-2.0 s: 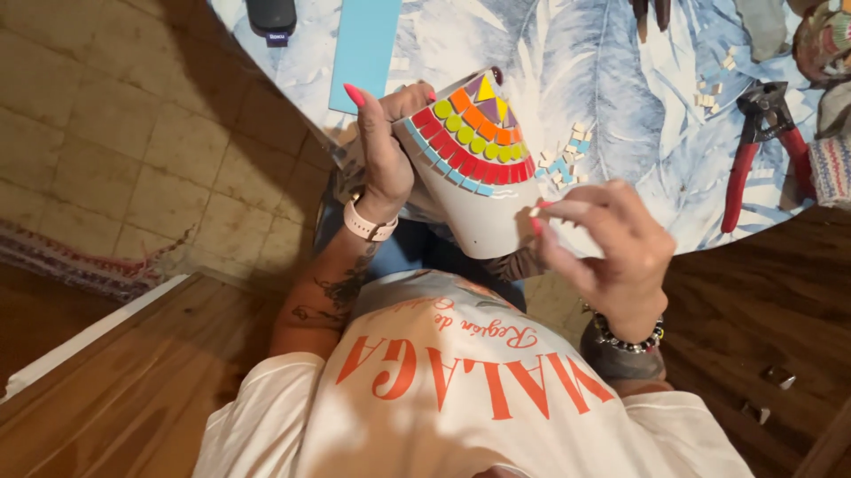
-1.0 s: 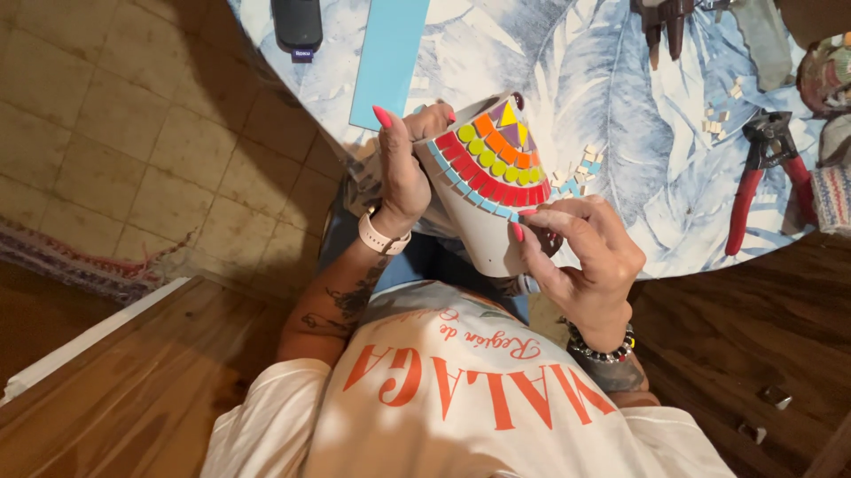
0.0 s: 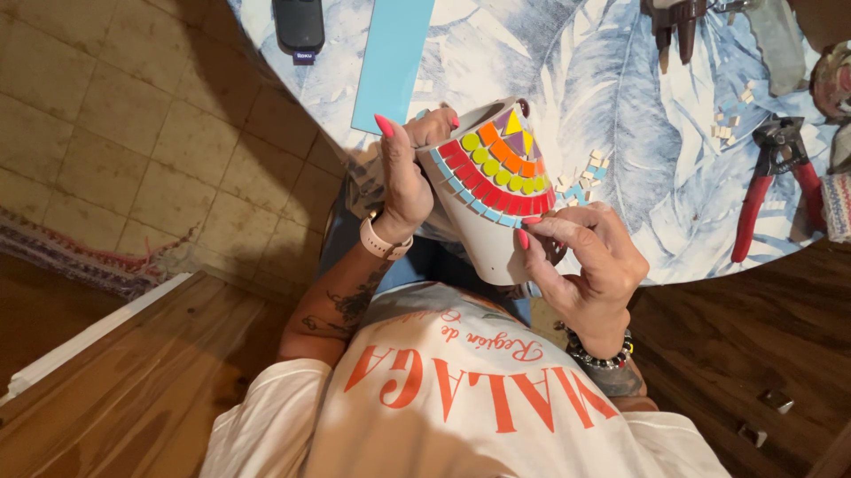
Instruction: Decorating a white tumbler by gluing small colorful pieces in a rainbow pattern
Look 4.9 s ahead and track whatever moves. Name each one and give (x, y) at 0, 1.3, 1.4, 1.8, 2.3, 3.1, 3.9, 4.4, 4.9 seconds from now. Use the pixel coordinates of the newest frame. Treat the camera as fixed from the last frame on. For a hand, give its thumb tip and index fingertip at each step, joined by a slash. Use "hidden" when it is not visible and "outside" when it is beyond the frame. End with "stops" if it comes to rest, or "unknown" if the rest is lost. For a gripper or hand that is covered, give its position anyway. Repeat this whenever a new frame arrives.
right hand: (528, 230)/(535, 229) (529, 230)/(534, 227) (530, 230)/(534, 226) (528, 230)/(533, 226) (527, 229)/(533, 225) (557, 236)/(570, 224) (527, 228)/(537, 224) (528, 227)/(537, 225) (532, 235)/(534, 237)

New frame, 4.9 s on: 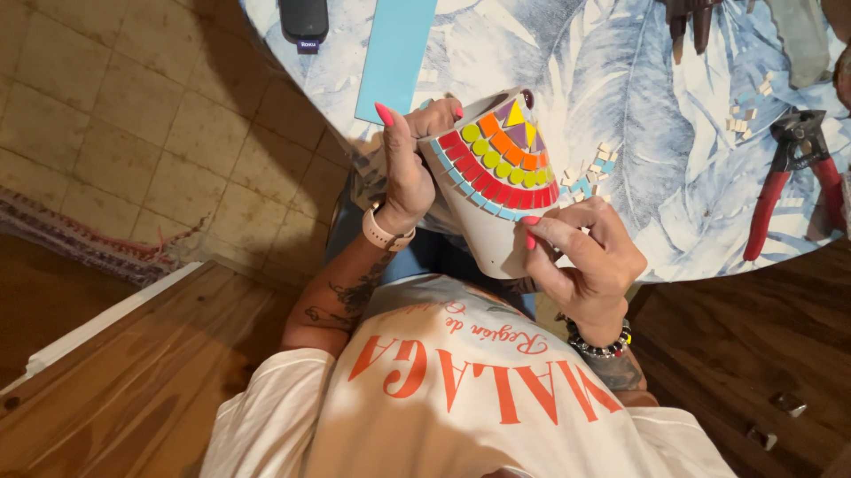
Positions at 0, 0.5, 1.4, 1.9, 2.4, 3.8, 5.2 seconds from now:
white tumbler with colorful mosaic: (495, 185) (495, 185) (495, 185) (499, 198) (488, 213) stops
large white glue bottle with dark nozzle: (699, 21) (699, 21) (699, 21) hidden hidden (705, 367) (741, 332)
small light blue mosaic tile: (519, 216) (517, 217) (519, 217) (523, 228) (515, 236) (505, 243) (505, 244)
left hand: (384, 114)/(444, 162) (382, 115)/(439, 162) (380, 113)/(437, 161) (381, 125)/(454, 158) (371, 142)/(441, 178) (365, 142)/(446, 161) (373, 139)/(430, 182)
right hand: (532, 228)/(534, 230) (530, 226)/(531, 229) (542, 224)/(547, 217) (747, 21)/(751, 24) unknown

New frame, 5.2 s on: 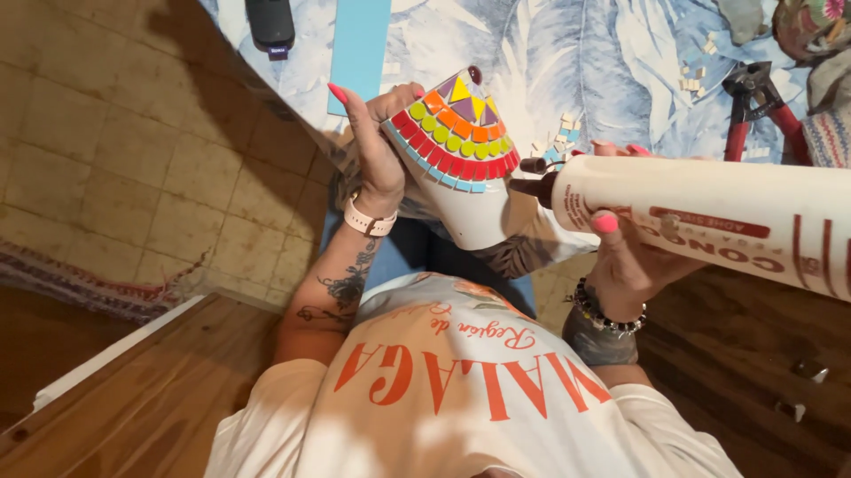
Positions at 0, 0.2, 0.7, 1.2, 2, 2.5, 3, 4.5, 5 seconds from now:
white tumbler with colorful mosaic: (456, 158) (457, 153) (466, 153) (459, 141) (461, 140) (463, 141) (460, 144) (463, 146) (471, 146)
large white glue bottle with dark nozzle: (705, 216) (711, 209) (760, 203) (730, 150) (697, 164) (701, 164) (723, 163) (754, 135) (758, 43)
small light blue mosaic tile: (477, 187) (478, 183) (480, 172) (475, 159) (479, 167) stops
left hand: (337, 93)/(399, 138) (337, 90)/(413, 124) (339, 80)/(426, 96) (338, 70)/(426, 83) (345, 70)/(417, 119) (347, 70)/(417, 120) (346, 74)/(416, 117) (344, 77)/(412, 121) (347, 77)/(404, 126)
right hand: (608, 220)/(689, 159) (607, 215)/(641, 156) (592, 208)/(678, 137) (714, 174)/(673, 110) (685, 195)/(620, 136) (690, 197)/(622, 133) (566, 184)/(682, 155) (607, 152)/(689, 132) (690, 14)/(772, 22)

